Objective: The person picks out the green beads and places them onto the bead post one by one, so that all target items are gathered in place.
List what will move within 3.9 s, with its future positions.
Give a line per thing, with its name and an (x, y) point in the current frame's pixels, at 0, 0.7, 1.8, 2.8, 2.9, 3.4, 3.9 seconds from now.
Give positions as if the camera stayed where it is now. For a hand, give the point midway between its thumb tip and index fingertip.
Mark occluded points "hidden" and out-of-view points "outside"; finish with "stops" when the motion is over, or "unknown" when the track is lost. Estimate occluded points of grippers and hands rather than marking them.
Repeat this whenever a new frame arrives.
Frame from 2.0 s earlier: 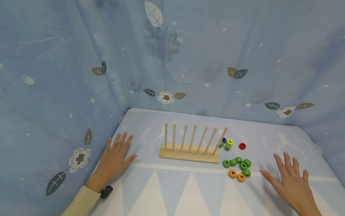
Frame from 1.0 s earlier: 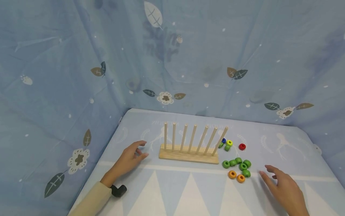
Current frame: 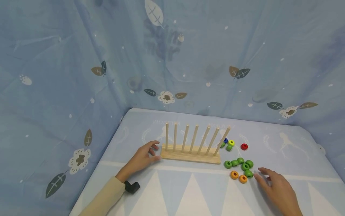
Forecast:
green wooden bead: (249, 174) (249, 174) (249, 174) (248, 173) (248, 173) (252, 177) (256, 174)
right hand: (255, 174) (251, 175) (250, 174) (248, 173) (247, 173) (250, 178) (253, 175)

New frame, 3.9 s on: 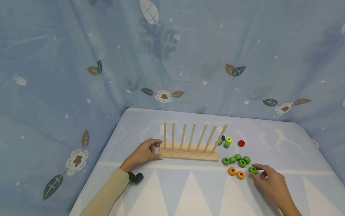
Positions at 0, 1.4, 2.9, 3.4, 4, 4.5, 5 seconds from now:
green wooden bead: (253, 170) (252, 157) (249, 149) (248, 144) (245, 138) (242, 132) (237, 128)
right hand: (251, 171) (248, 158) (247, 150) (246, 145) (244, 140) (242, 134) (237, 130)

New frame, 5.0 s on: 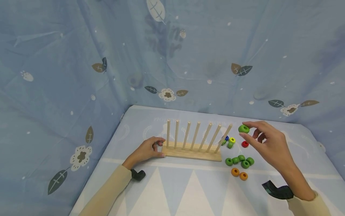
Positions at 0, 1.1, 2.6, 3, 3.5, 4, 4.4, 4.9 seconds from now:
green wooden bead: (244, 129) (236, 124) (216, 152) stops
right hand: (242, 131) (234, 126) (231, 127) (234, 129) (240, 134) (243, 139) (244, 143) (245, 147)

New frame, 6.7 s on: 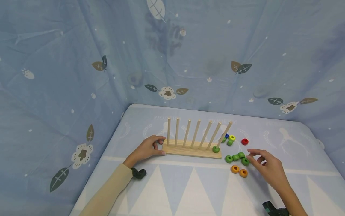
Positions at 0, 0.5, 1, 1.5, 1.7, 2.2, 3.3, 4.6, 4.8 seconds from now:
right hand: (247, 155) (248, 156) (248, 157) (249, 157) (250, 159) (250, 158) (253, 160) stops

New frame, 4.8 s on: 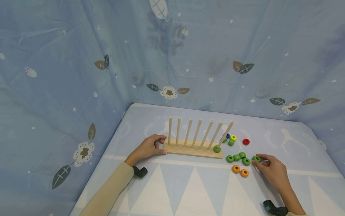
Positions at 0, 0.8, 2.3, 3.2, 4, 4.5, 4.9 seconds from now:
green wooden bead: (256, 159) (255, 157) (254, 154) (254, 151) (253, 150) (253, 148) (251, 146)
right hand: (255, 161) (254, 158) (252, 155) (252, 153) (251, 150) (250, 148) (249, 146)

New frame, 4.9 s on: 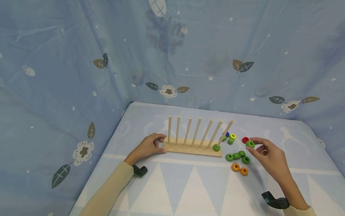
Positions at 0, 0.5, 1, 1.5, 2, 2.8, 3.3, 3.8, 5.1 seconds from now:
green wooden bead: (250, 145) (249, 143) (248, 140) (247, 138) (246, 136) (244, 131) (243, 129) (242, 126) (238, 121)
right hand: (248, 145) (247, 143) (246, 141) (245, 138) (243, 136) (242, 131) (241, 129) (240, 127) (236, 122)

